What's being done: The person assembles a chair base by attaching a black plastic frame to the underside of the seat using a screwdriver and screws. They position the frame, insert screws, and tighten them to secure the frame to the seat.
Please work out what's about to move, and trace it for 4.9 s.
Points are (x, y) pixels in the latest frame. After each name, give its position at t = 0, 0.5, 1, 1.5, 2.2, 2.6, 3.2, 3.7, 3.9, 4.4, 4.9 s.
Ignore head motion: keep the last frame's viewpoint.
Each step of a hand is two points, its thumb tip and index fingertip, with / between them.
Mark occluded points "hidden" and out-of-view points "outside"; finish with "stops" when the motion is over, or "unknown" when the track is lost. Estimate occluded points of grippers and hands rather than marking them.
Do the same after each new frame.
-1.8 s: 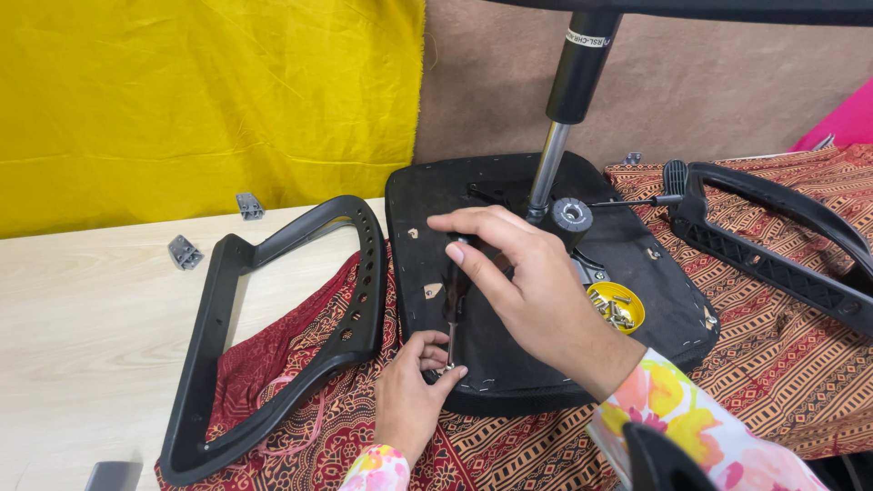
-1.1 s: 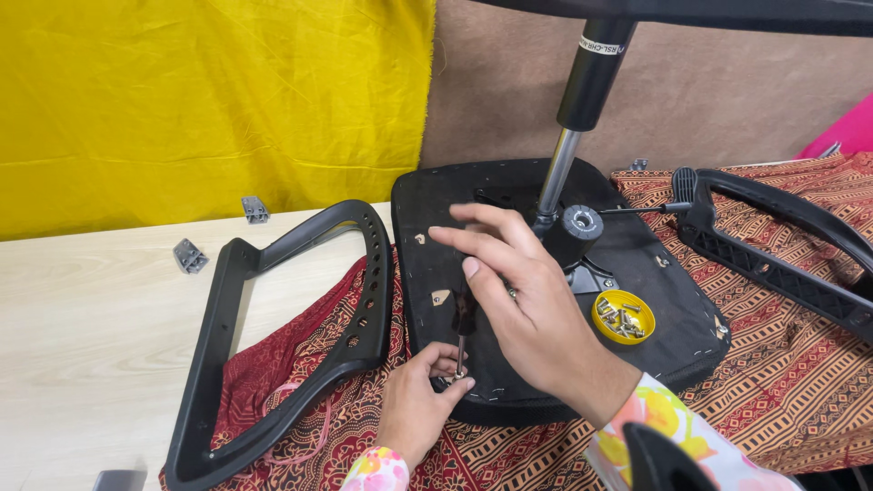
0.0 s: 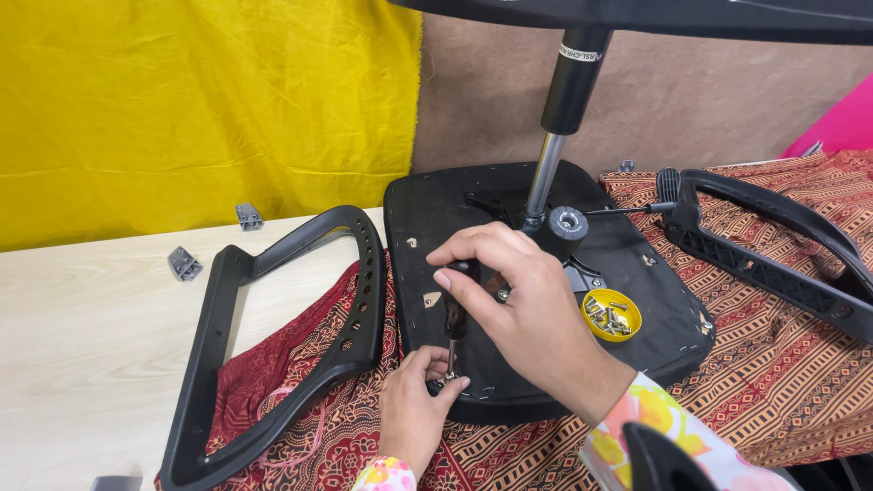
black-handled screwdriver: (457, 311) (460, 314) (471, 321) (467, 323) (471, 317) (470, 310) (471, 305) (445, 325) (456, 319) (458, 310) (463, 317)
left hand: (465, 383)/(447, 359) (455, 381)/(448, 361) (460, 381)/(449, 363) (461, 371)/(454, 369) (459, 368)/(456, 362) (459, 365)/(452, 361) (458, 368)/(451, 369) (460, 371)/(452, 368) (460, 374)/(452, 372) (466, 358)/(449, 347) (467, 353)/(453, 346)
right hand: (448, 277)/(438, 253) (459, 276)/(443, 248) (473, 284)/(457, 247) (453, 296)/(448, 263) (488, 278)/(464, 240) (486, 275)/(466, 242) (508, 277)/(473, 237) (480, 360)/(454, 262) (444, 312)/(428, 269) (464, 278)/(445, 251) (463, 286)/(449, 257)

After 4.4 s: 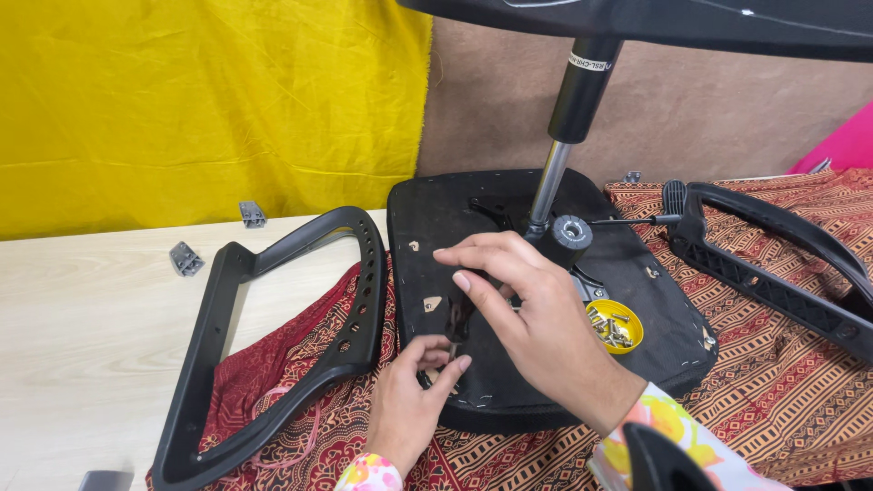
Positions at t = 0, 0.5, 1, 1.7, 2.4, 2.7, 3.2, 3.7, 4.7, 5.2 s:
left hand: (466, 362)/(450, 350) (467, 357)/(454, 350) (462, 353)/(458, 345) (462, 353)/(461, 347) (464, 357)/(467, 351) (465, 354)/(469, 349) (462, 353)/(468, 346) (470, 356)/(460, 340) stops
right hand: (468, 281)/(449, 254) (467, 289)/(454, 260) (459, 291)/(443, 271) (460, 296)/(443, 266) (474, 287)/(447, 266) (455, 291)/(454, 268) (461, 294)/(461, 260) (468, 287)/(471, 264) (462, 277)/(466, 254) (470, 278)/(467, 246)

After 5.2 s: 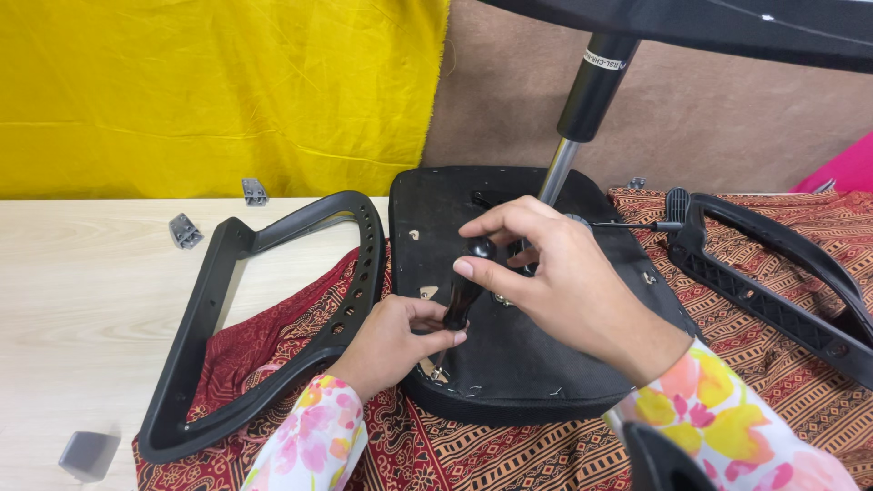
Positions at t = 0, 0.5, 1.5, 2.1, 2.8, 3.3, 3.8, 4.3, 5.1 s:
right hand: (468, 267)/(467, 235) (504, 296)/(459, 249) (493, 280)/(469, 246) (487, 288)/(475, 267) (489, 289)/(470, 267) (475, 276)/(487, 249) (483, 287)/(464, 247) (465, 277)/(474, 246) (474, 283)/(478, 248)

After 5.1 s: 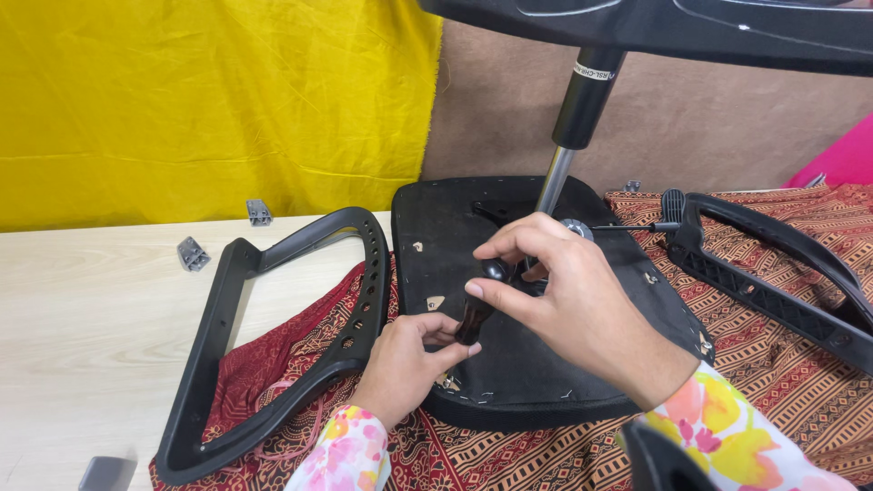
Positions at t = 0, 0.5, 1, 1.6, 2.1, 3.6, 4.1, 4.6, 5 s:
right hand: (479, 289)/(481, 255) (468, 292)/(475, 257) (469, 294)/(482, 255) (486, 297)/(467, 267) (490, 300)/(467, 273) (501, 301)/(480, 271) (503, 297)/(487, 271) (501, 293)/(481, 266) (496, 293)/(475, 264)

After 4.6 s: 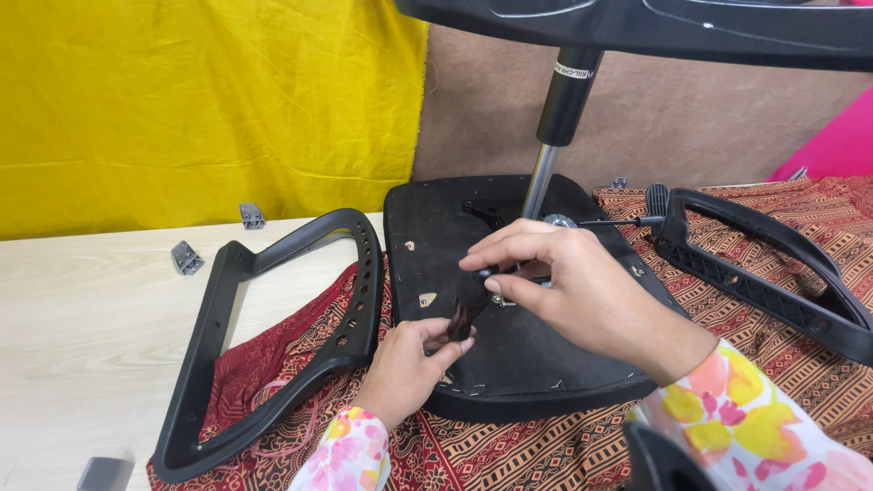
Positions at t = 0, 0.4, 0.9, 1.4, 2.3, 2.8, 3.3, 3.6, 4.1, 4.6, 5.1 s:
left hand: (467, 345)/(469, 334) (468, 346)/(470, 333) (468, 349)/(468, 337) (477, 340)/(473, 322) (435, 413)/(417, 327) (440, 399)/(422, 329) (440, 400)/(423, 333) (428, 376)/(426, 331) (418, 350)/(421, 337) (416, 345)/(418, 335) (418, 347)/(415, 330)
right hand: (488, 288)/(468, 263) (484, 288)/(462, 261) (477, 285)/(460, 262) (459, 277)/(496, 265) (468, 264)/(483, 283) (463, 265)/(462, 267) (481, 261)/(455, 242) (474, 268)/(489, 259) (470, 266)/(446, 252) (462, 265)/(449, 258) (473, 265)/(474, 261)

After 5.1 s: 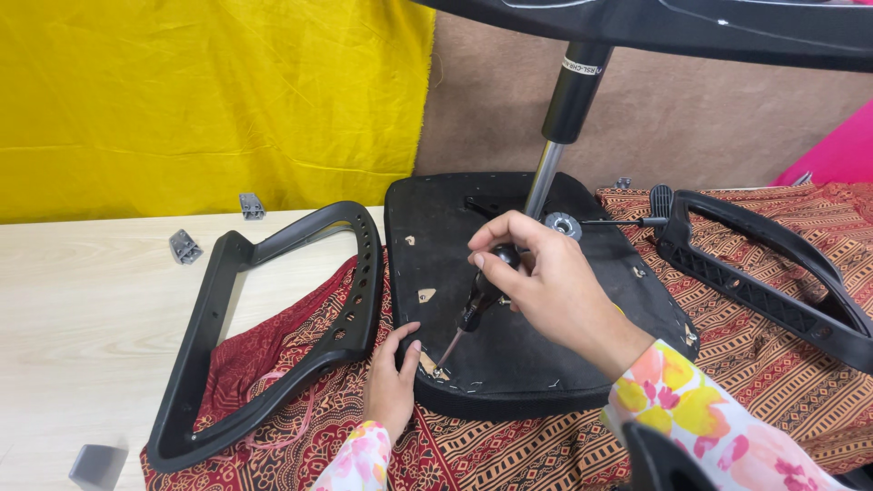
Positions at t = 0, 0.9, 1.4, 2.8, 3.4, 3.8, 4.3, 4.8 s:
right hand: (476, 261)/(476, 257) (482, 253)/(454, 247) (479, 257)/(461, 247) (473, 254)/(460, 258) (472, 254)/(464, 255) (471, 264)/(475, 253) (492, 250)/(458, 241) (473, 257)/(467, 268)

